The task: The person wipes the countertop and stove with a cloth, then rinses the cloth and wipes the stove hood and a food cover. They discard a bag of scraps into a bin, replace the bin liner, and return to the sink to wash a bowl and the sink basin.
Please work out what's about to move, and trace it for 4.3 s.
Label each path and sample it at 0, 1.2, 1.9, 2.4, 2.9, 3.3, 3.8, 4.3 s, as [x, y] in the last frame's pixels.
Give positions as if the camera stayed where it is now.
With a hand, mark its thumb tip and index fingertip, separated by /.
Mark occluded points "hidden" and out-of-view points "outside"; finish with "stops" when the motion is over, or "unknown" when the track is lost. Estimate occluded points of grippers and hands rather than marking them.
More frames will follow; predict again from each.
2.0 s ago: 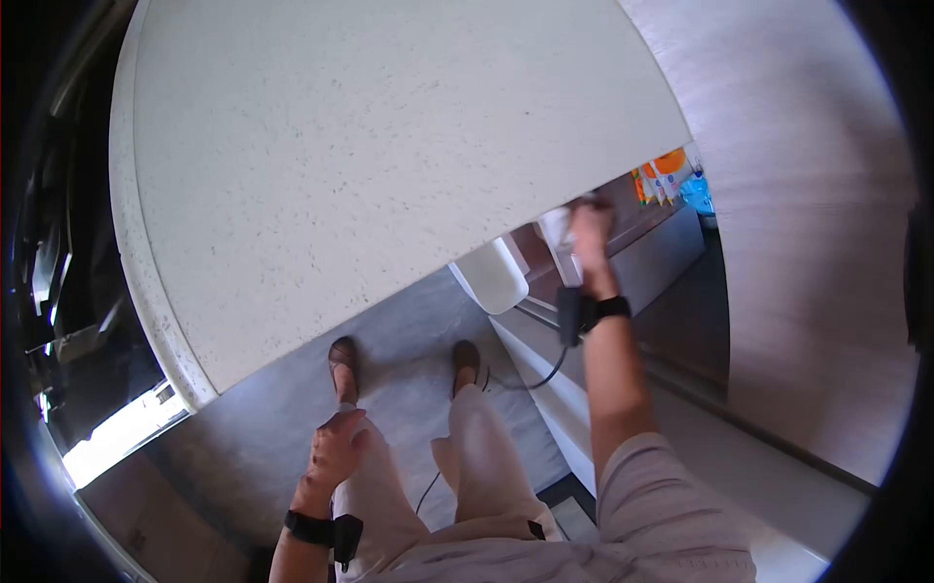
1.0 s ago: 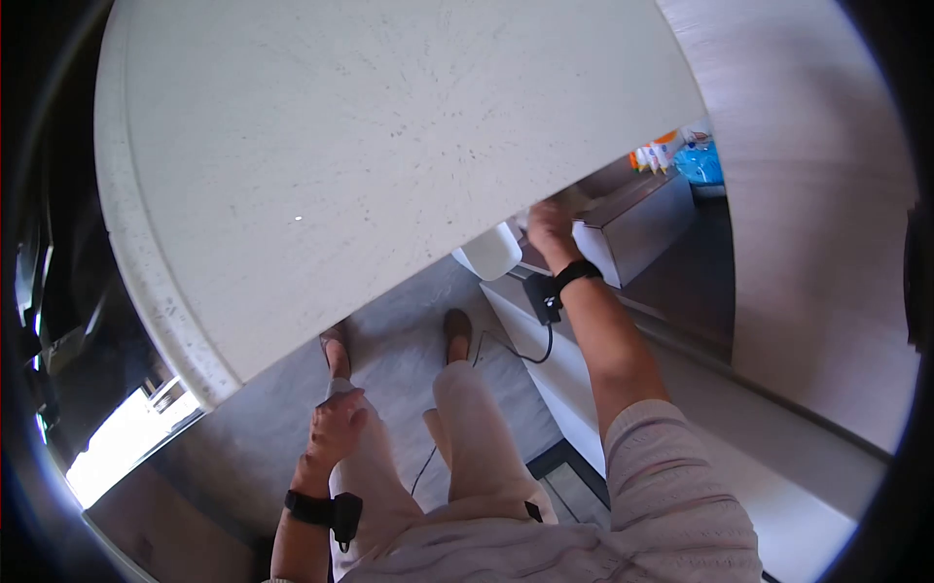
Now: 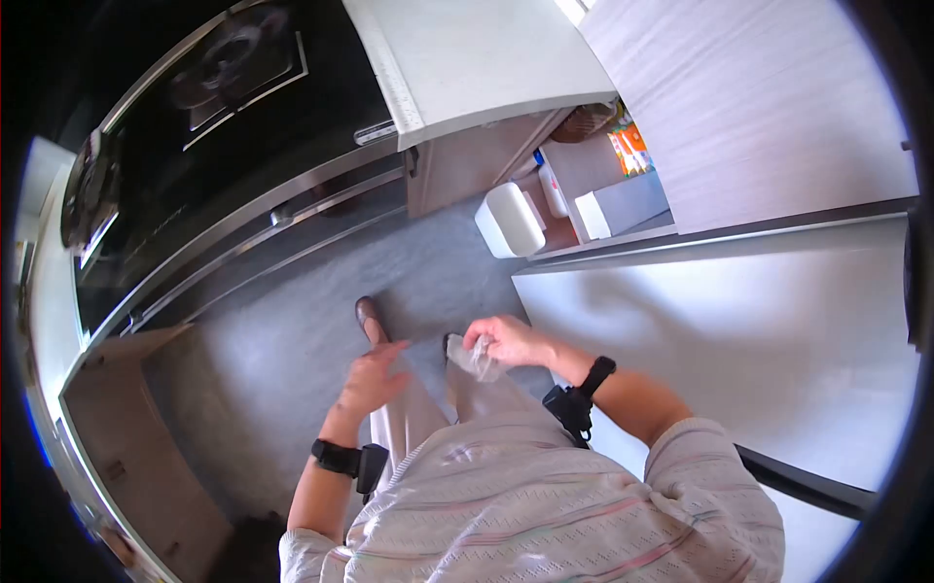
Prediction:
white cloth: [476, 357] [198, 451] [81, 310] [71, 318] [47, 354] [57, 375] [51, 369] [51, 369]
left hand: [405, 372]/[401, 344] [211, 494]/[213, 490] [162, 494]/[164, 492] [132, 509]/[133, 507] [96, 500]/[97, 500] [98, 484]/[99, 482] [108, 472]/[112, 470] [95, 469]/[100, 467]
right hand: [488, 349]/[470, 347] [172, 438]/[178, 439] [64, 319]/[66, 314] [56, 328]/[58, 322] unknown

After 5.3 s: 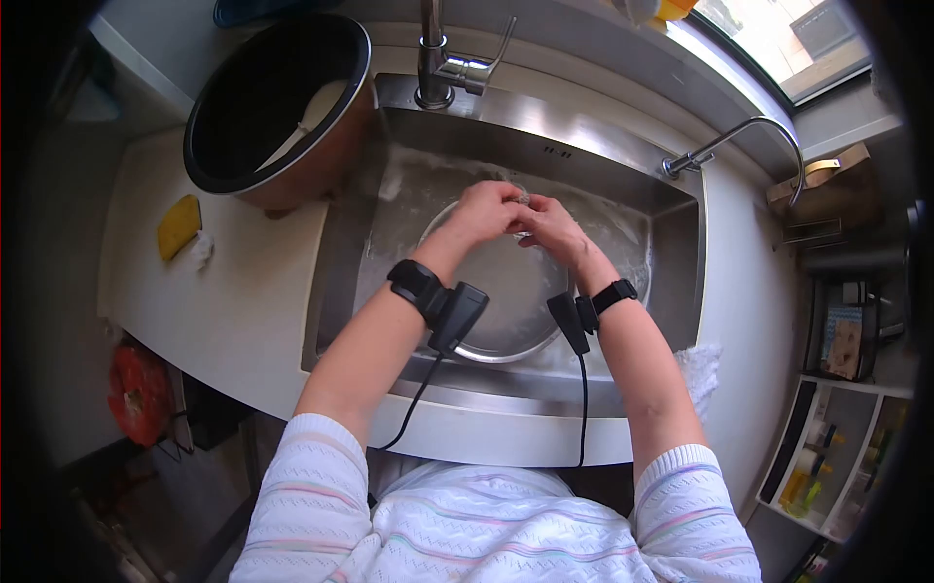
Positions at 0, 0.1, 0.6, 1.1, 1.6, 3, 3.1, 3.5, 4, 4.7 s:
red plastic bag of scraps: [140, 394] [140, 394] [140, 394] [140, 394] [140, 394] [140, 394] [136, 391] [137, 394] [119, 403] [85, 433]
left hand: [514, 208]/[513, 200] [514, 210]/[513, 193] [378, 319]/[389, 299] [322, 329]/[333, 311] [321, 336]/[330, 324] [115, 414]/[96, 402] [115, 413]/[100, 400] [102, 437]/[99, 429] [85, 449]/[84, 441] unknown
right hand: [515, 204]/[509, 207] [515, 194]/[509, 200] [390, 139]/[400, 142] [371, 181]/[376, 187] [357, 348]/[356, 346] [163, 392]/[159, 385] [128, 400]/[125, 392] [123, 366]/[113, 355] [83, 359]/[84, 356] unknown

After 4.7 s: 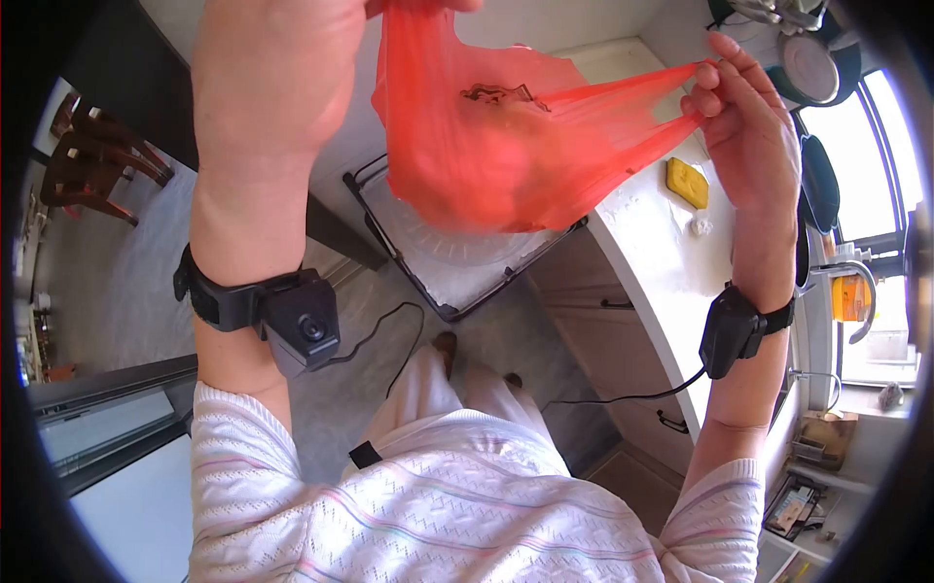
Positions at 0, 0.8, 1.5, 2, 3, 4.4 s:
red plastic bag of scraps: [489, 138] [611, 434] [417, 498] [322, 575] outside [303, 579]
left hand: outside [578, 495]/[583, 491] [402, 537]/[406, 533] outside outside outside
right hand: [733, 71]/[708, 39] [717, 423]/[713, 408] [435, 514]/[426, 505] outside/[311, 581] outside [285, 576]/[284, 576]

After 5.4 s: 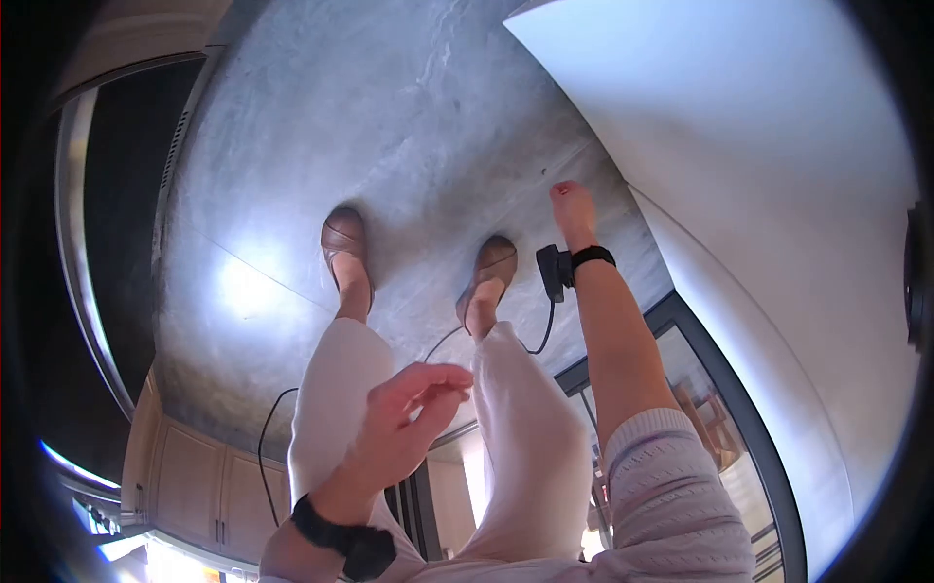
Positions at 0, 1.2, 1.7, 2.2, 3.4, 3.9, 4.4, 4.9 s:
left hand: [453, 397]/[465, 380] [449, 330]/[464, 317] [457, 326]/[470, 310] [346, 439]/[360, 408] outside/[361, 577] outside outside [392, 576]/[392, 575]
right hand: [552, 190]/[557, 191] outside outside [492, 350]/[474, 328] outside [258, 580]/[258, 578] outside [363, 579]/[364, 578]

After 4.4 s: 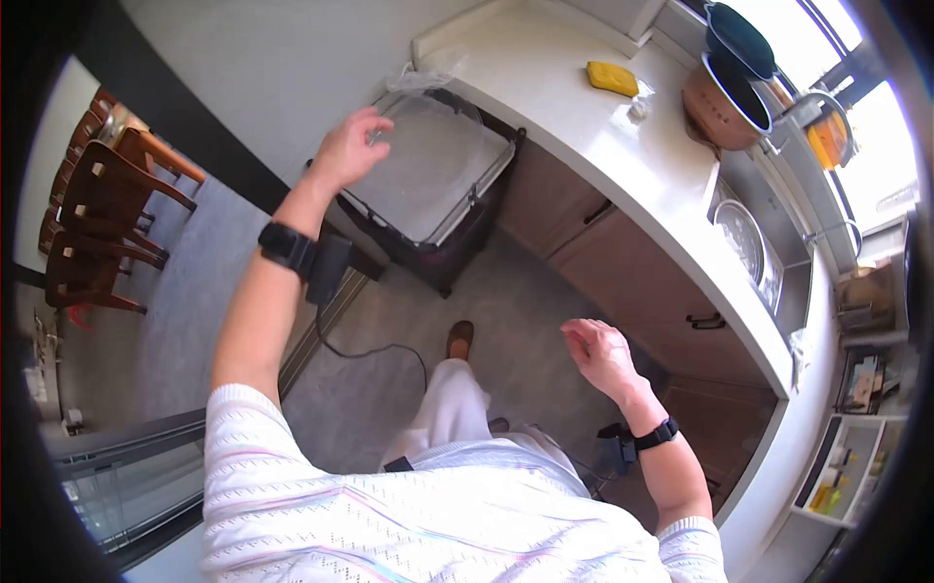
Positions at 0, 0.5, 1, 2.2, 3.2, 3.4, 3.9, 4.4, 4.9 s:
clear plastic bag: [423, 74] [428, 75] [401, 128] [378, 167] stops
left hand: [383, 149]/[386, 128] [432, 85]/[437, 71] [365, 112]/[365, 104] [348, 149]/[351, 136] [373, 141]/[377, 131] [438, 125]/[443, 114] [669, 142]/[670, 136] [742, 169]/[744, 165] [769, 191]/[770, 189]
right hand: [577, 340]/[571, 331] [512, 140]/[508, 138] [486, 145]/[488, 152] [485, 152]/[485, 157] [569, 121]/[568, 123] [708, 166]/[704, 169] [778, 253]/[773, 248] [748, 260]/[748, 261] [800, 349]/[802, 338]

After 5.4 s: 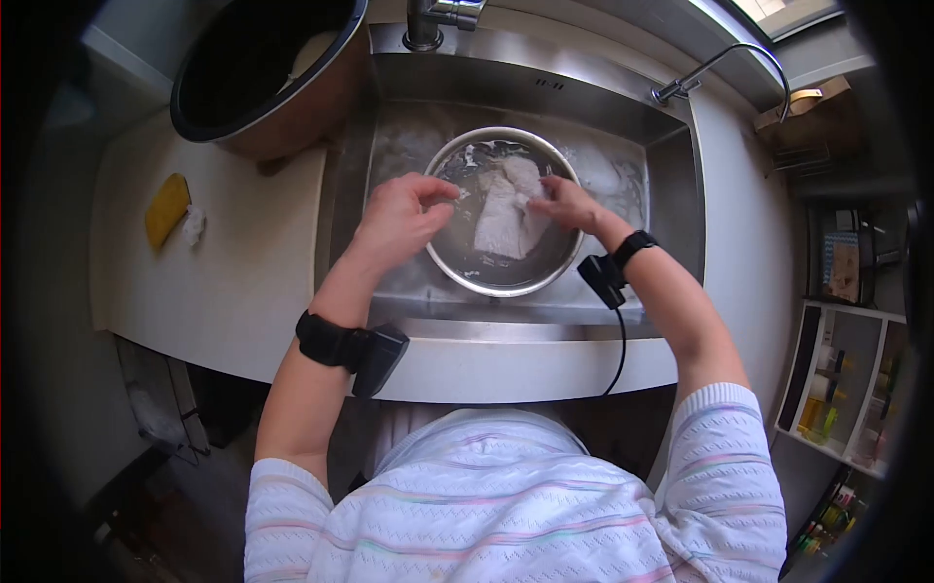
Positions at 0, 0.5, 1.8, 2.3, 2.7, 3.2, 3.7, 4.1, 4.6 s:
white cloth: [509, 208] [492, 213] [494, 219] [500, 220] [522, 240] [527, 158] [516, 125] [525, 130] [554, 142]
dark blue plastic basin: hidden hidden outside outside [455, 179] [498, 177] [500, 188] stops
left hand: [446, 206]/[449, 193] [468, 175]/[461, 184] outside unknown
right hand: [532, 205]/[542, 184] [489, 189]/[488, 196] [533, 220]/[540, 218] [555, 212]/[560, 212] [526, 220]/[529, 216] [528, 184]/[524, 160] [519, 111]/[515, 127] [534, 128]/[529, 135] [555, 129]/[538, 136]

